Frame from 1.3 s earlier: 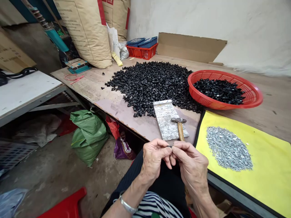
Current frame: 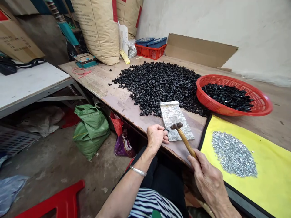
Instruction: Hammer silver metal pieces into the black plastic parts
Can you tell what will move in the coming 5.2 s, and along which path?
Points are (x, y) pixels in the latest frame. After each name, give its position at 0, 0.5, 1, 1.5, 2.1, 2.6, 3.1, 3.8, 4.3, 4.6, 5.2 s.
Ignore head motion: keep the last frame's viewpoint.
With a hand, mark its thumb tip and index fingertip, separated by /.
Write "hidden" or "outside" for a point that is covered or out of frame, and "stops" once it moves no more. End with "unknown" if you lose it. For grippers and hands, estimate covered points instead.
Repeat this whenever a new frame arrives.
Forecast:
wooden-handled hammer: (191, 151) (197, 148) (188, 149) (189, 149) (185, 149) (188, 149) (183, 153) stops
small black plastic part: (166, 130) (166, 130) (166, 131) (166, 130) (166, 130) (166, 137) (173, 144) hidden hidden hidden hidden
small black plastic part: hidden hidden hidden hidden hidden hidden hidden hidden hidden (158, 115) (165, 130)
left hand: (168, 131)/(165, 130) (167, 132)/(165, 131) (168, 132)/(165, 131) (168, 132)/(165, 131) (167, 132)/(165, 130) (166, 140)/(162, 137) (171, 148)/(167, 145) (156, 134)/(155, 134) (157, 115)/(157, 115) (157, 114)/(155, 115) (165, 131)/(160, 131)
right hand: (192, 157)/(190, 150) (194, 156)/(194, 145) (190, 156)/(191, 145) (187, 157)/(188, 147) (184, 155)/(185, 147) (183, 147)/(184, 144) (178, 143)/(174, 149) (233, 124)/(235, 125) (227, 151)/(225, 154) (228, 153)/(226, 152) (201, 143)/(201, 145)

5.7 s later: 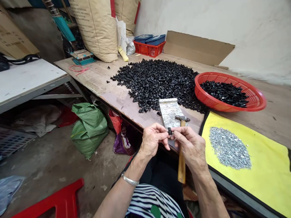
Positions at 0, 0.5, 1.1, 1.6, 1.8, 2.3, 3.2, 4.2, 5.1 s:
wooden-handled hammer: (182, 149) (182, 149) (182, 149) (182, 149) (182, 149) (182, 148) (192, 146) (197, 146) (178, 150)
small black plastic part: (170, 131) (172, 137) (170, 137) (168, 138) (169, 138) (168, 134) (165, 128) stops
left hand: (169, 133)/(165, 130) (174, 138)/(171, 136) (171, 137)/(168, 137) (170, 137)/(168, 138) (170, 138)/(168, 138) (170, 134)/(166, 134) (168, 127)/(164, 128) (166, 128)/(164, 129) (165, 128)/(164, 129)
right hand: (176, 131)/(174, 130) (173, 133)/(175, 137) (172, 136)/(172, 134) (170, 136)/(172, 137) (170, 137)/(172, 136) (180, 135)/(182, 134) (186, 147)/(189, 153) (190, 150)/(192, 143) (182, 152)/(183, 147)

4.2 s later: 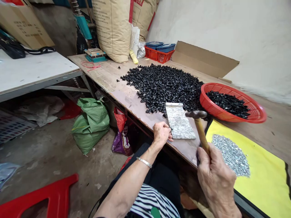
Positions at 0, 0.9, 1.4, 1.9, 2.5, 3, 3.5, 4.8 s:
wooden-handled hammer: (205, 145) (185, 148) (188, 146) (195, 140) stops
small black plastic part: (171, 129) (171, 129) (169, 129) (172, 139) (175, 141) (194, 125) hidden hidden
left hand: (171, 130)/(170, 130) (171, 129)/(170, 130) (170, 129)/(168, 130) (172, 140)/(170, 141) (174, 140)/(170, 140) (175, 144)/(172, 144) (166, 136)/(163, 139) (172, 127)/(169, 123)
right hand: (196, 150)/(197, 144) (186, 152)/(187, 148) (186, 143)/(187, 138) (182, 143)/(178, 140) (180, 139)/(175, 143) (194, 125)/(198, 131) (241, 94)/(232, 101) unknown

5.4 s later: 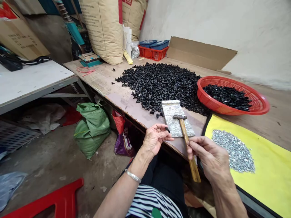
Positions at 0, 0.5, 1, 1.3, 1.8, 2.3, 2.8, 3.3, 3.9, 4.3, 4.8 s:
wooden-handled hammer: (187, 144) (187, 144) (187, 144) (187, 144) (187, 144) (187, 144) (187, 144) (196, 134) (193, 141) (194, 135) (187, 140)
small black plastic part: (167, 130) (168, 134) (168, 135) (169, 136) (170, 141) (173, 146) (172, 132) (170, 131) (169, 129) stops
left hand: (170, 131)/(166, 127) (168, 132)/(168, 131) (168, 132)/(166, 132) (169, 133)/(167, 133) (171, 141)/(170, 141) (175, 146)/(170, 147) (174, 131)/(170, 132) (168, 129)/(168, 128) stops
right hand: (189, 141)/(190, 142) (175, 135)/(176, 133) (171, 134)/(172, 132) (171, 134)/(172, 133) (171, 140)/(173, 140) (174, 145)/(176, 146) (185, 132)/(188, 133) (186, 137)/(186, 142) (192, 151)/(191, 147) (193, 150)/(195, 142) (191, 152)/(192, 144)

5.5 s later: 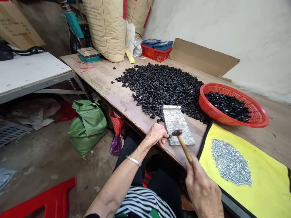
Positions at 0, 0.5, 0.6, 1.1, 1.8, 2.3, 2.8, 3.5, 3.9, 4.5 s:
wooden-handled hammer: (188, 157) (203, 161) (186, 157) (187, 154) (193, 150) stops
small black plastic part: (169, 136) (169, 137) (169, 137) (169, 145) (171, 150) (187, 141) hidden hidden hidden hidden
small black plastic part: hidden hidden hidden hidden hidden hidden hidden hidden (166, 131) (172, 141)
left hand: (168, 136)/(168, 137) (168, 136)/(168, 137) (169, 136)/(168, 136) (169, 142)/(167, 144) (168, 147)/(167, 148) (174, 147)/(172, 145) (151, 125)/(153, 125) (162, 122)/(162, 120) (167, 128)/(164, 128) (174, 142)/(170, 139)
right hand: (190, 166)/(193, 156) (192, 166)/(198, 155) (187, 164)/(190, 156) (185, 149)/(186, 147) (177, 152)/(173, 147) (191, 135)/(192, 142) (233, 153)/(234, 153) unknown

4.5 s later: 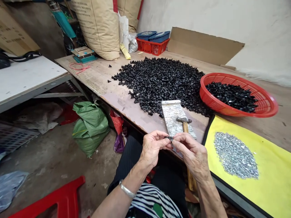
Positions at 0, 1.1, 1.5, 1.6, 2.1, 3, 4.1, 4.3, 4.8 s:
wooden-handled hammer: (188, 148) (188, 148) (188, 148) (188, 148) (194, 156) (189, 156) (187, 156) stops
small black plastic part: (170, 139) (173, 146) (175, 146) (174, 143) (169, 132) stops
left hand: (173, 139)/(168, 136) (177, 149)/(173, 146) (177, 147)/(173, 145) (175, 143)/(171, 142) (170, 133)/(167, 131) (169, 133)/(166, 133) stops
right hand: (175, 140)/(176, 146) (175, 147)/(179, 147) (178, 146)/(180, 144) (184, 143)/(186, 140) (186, 146)/(188, 146) (192, 157)/(192, 155) (193, 157)/(193, 149) (193, 158)/(195, 149) (185, 154)/(186, 148)

